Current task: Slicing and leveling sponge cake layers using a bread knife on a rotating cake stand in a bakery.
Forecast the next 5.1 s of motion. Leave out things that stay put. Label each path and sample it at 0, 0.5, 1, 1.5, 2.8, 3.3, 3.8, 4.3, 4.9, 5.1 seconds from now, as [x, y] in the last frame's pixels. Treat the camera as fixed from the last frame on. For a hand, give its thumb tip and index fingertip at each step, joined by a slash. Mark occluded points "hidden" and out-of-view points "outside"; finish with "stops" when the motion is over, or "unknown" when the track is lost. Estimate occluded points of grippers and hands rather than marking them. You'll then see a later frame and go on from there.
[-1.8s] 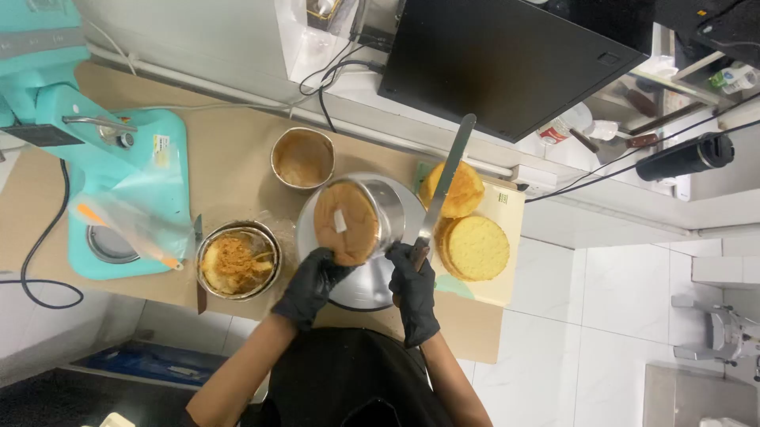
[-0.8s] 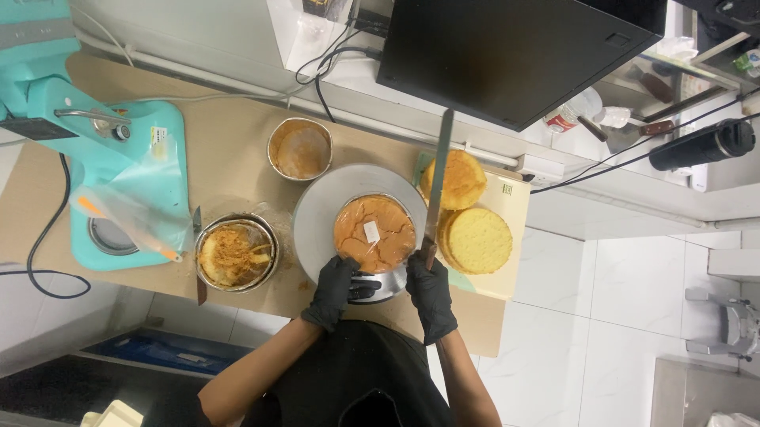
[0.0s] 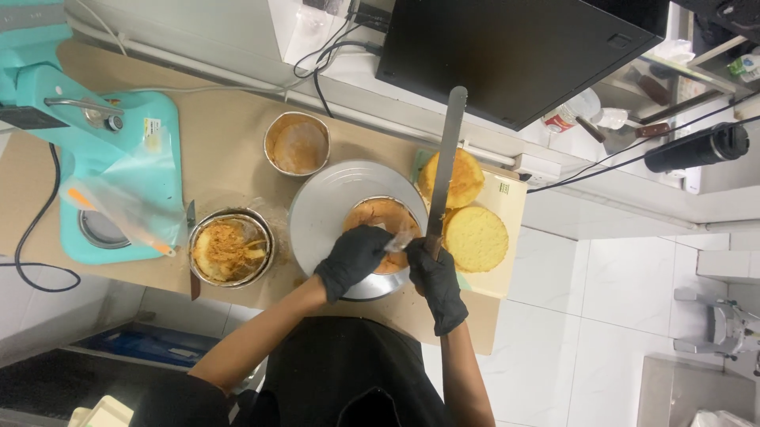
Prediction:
long bread knife with wooden handle: [442, 190] [445, 199] [444, 206] [437, 227] [427, 217] [415, 228] [418, 226] [417, 230] [420, 229] [424, 230]
brown-crusted sponge cake: [384, 232] [382, 238] [383, 242] [377, 248] [373, 233] [373, 238] [373, 224] [372, 228] stops
clear plastic wrap with white label: [389, 235] [287, 129] [309, 148] [292, 152] stops
left hand: [391, 252]/[390, 242] [260, 114]/[267, 112] [307, 149]/[318, 140] [365, 174]/[385, 145] [389, 271]/[393, 201] [393, 270]/[393, 200] [400, 255]/[381, 189] [409, 257]/[376, 188] [397, 265]/[403, 207] [399, 263]/[402, 204]
right hand: [415, 250]/[413, 248] [416, 247]/[420, 251] [414, 258]/[419, 266] [419, 283]/[435, 264] [461, 208]/[468, 202] [436, 205]/[439, 200] [437, 214]/[439, 211] [443, 209]/[451, 205] [449, 201]/[455, 200] [450, 203]/[456, 200]

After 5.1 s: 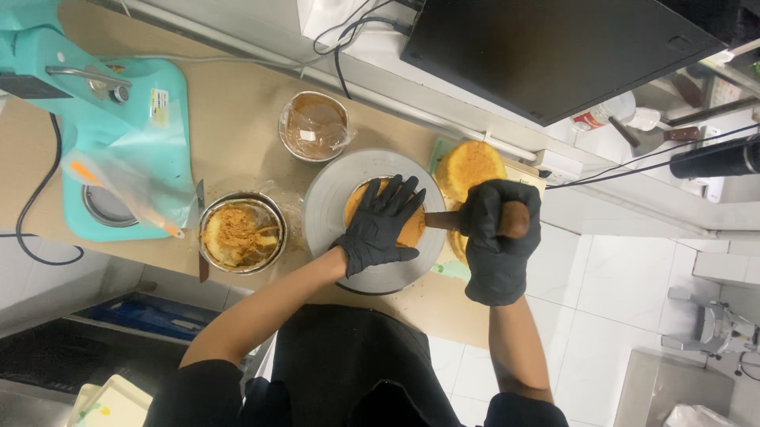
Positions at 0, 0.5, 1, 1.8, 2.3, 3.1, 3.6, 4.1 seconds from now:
long bread knife with wooden handle: [451, 221] [446, 224] [445, 224] [444, 233] [442, 226] [443, 238] [465, 245] [451, 233]
left hand: [414, 251]/[421, 191] [423, 245]/[413, 185] [419, 258]/[413, 181] [422, 251]/[423, 191] [417, 225]/[415, 180] [417, 217]/[425, 187] [418, 224]/[436, 201] [421, 215]/[430, 184]
right hand: [482, 194]/[488, 191] [473, 207]/[482, 205] [475, 203]/[482, 203] [472, 209]/[484, 208] [473, 207]/[476, 208] [471, 225]/[483, 223] [503, 231]/[506, 232] [484, 218]/[493, 217]

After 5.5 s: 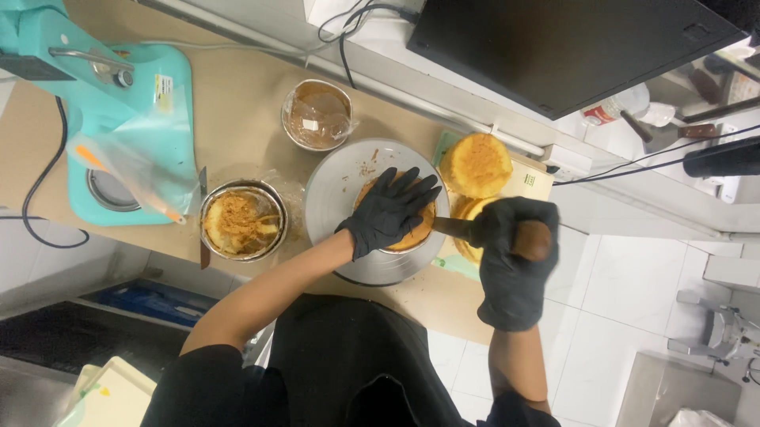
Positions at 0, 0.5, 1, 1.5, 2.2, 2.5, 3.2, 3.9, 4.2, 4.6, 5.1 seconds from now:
long bread knife with wooden handle: [462, 229] [454, 225] [472, 231] [452, 223] [523, 305] [498, 254] [427, 202] [432, 193] [433, 192] [507, 244] [443, 253]
round metal cake pan: [395, 212] [396, 209] [400, 208] [400, 207] [400, 201] [399, 191] [400, 204] [399, 197] [396, 204] [383, 150] [247, 108]
brown-crusted sponge cake: [395, 212] [396, 209] [400, 208] [401, 207] [400, 199] [396, 177] hidden hidden hidden [408, 192] [408, 192]
round parchment liner: hidden hidden hidden hidden hidden hidden [398, 203] [399, 182] [402, 187] [407, 194] [407, 194]
left hand: [420, 217]/[436, 186] [422, 212]/[427, 174] [426, 218]/[440, 188] [426, 209]/[429, 170] [407, 254]/[418, 223] [406, 221]/[417, 207] [382, 188]/[372, 181] [406, 251]/[417, 207] [403, 256]/[412, 214] [368, 164]/[366, 133] [214, 120]/[238, 108]
right hand: [492, 206]/[502, 208] [481, 207]/[491, 207] [505, 222]/[516, 221] [480, 205]/[486, 206] [547, 253]/[544, 254] [477, 244]/[476, 246] [407, 208]/[435, 188] [418, 199]/[426, 201] [420, 204]/[437, 176] [470, 181]/[470, 162] [427, 256]/[426, 257]

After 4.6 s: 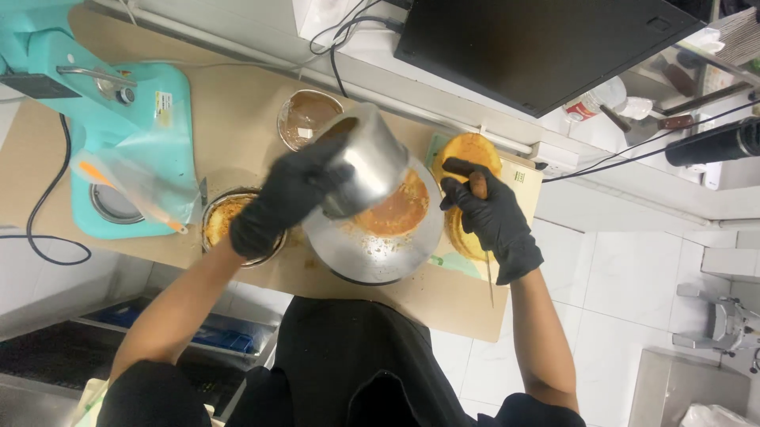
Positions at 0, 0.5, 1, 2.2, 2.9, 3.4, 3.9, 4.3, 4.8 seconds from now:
long bread knife with wooden handle: [486, 243] [430, 258] [434, 268] [428, 272] [418, 263] [450, 315] [455, 327] [434, 280] [479, 338]
round metal cake pan: [360, 160] [237, 131] [237, 123] stops
round parchment liner: [393, 204] [393, 204] [393, 204] [389, 192] [386, 190] [375, 175] [270, 88] [276, 109] [308, 116]
left hand: [347, 174]/[345, 146] [206, 144]/[229, 131] [284, 146]/[260, 123] [409, 231]/[399, 226] [401, 219]/[393, 214] [351, 160]/[360, 152] [242, 85]/[255, 81] [243, 102]/[253, 109] [286, 129]/[262, 105]
right hand: [445, 185]/[446, 168] [414, 261]/[414, 263] [420, 271]/[417, 271] [414, 275]/[411, 276] [398, 260]/[409, 226] [381, 255]/[408, 213] [379, 255]/[407, 214] [414, 280]/[424, 250] [480, 292]/[478, 275]

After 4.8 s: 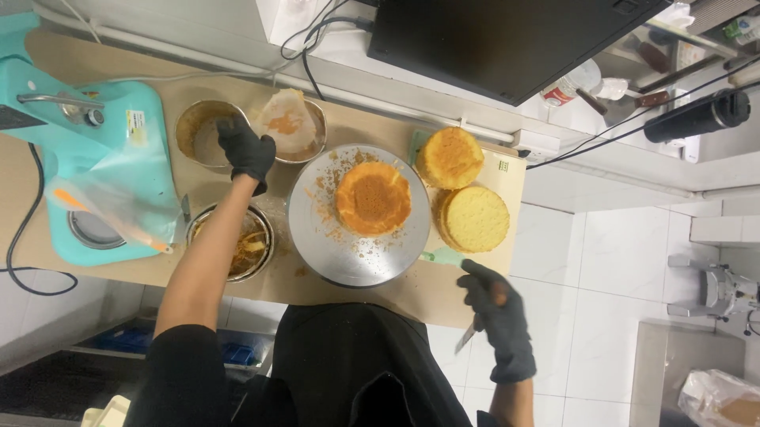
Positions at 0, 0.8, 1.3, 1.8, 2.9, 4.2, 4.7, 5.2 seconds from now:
long bread knife with wooden handle: [474, 329] [510, 261] [373, 235] [403, 247] [415, 247] [414, 246] [407, 257] [414, 268]
brown-crusted sponge cake: [373, 198] [360, 184] [320, 173] [356, 186] [355, 204] [366, 203] stops
left hand: [265, 137]/[238, 115] [368, 208]/[365, 152] [316, 179]/[321, 154] [343, 204]/[327, 155] [373, 215]/[367, 171] [390, 209]/[375, 165] [388, 204]/[368, 164] [366, 215]/[365, 178]
right hand: [471, 283]/[468, 266] [523, 319]/[524, 294] [381, 313]/[386, 260] [414, 329]/[427, 273] [432, 295]/[428, 266] [428, 292]/[428, 264] [425, 316]/[429, 281] [437, 326]/[438, 291]

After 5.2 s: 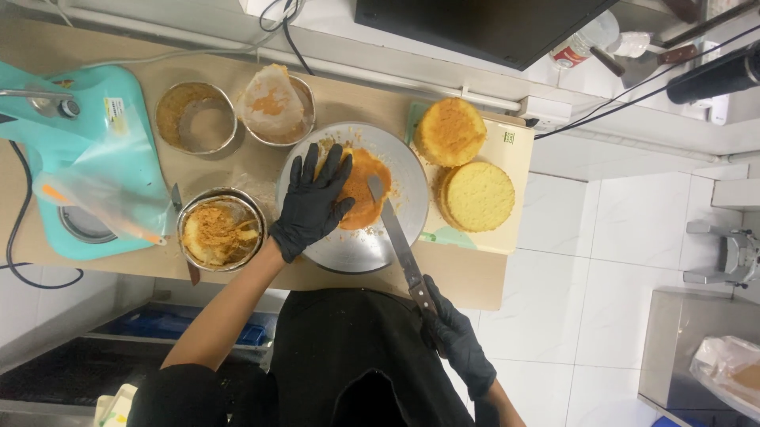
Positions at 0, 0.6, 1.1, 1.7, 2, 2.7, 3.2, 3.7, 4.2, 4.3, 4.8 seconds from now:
long bread knife with wooden handle: [405, 255] [393, 244] [392, 250] [398, 263] [386, 247] [391, 259] [385, 259] [380, 244] [371, 241] [367, 235] [363, 239]
left hand: [352, 201]/[350, 162] [354, 204]/[332, 162] [350, 210]/[317, 167] [322, 182]/[317, 165] [319, 188]/[309, 169] [318, 180]/[293, 155] [316, 191]/[311, 171] [315, 185]/[305, 162] [311, 195]/[303, 174] stops
right hand: [429, 314]/[430, 278] [418, 302]/[418, 269] [421, 306]/[420, 273] [426, 319]/[423, 288] [411, 299]/[410, 268] [419, 308]/[416, 278] [414, 308]/[410, 277] [406, 295]/[404, 263] [400, 291]/[396, 263] [396, 286]/[392, 261] [394, 286]/[388, 256]

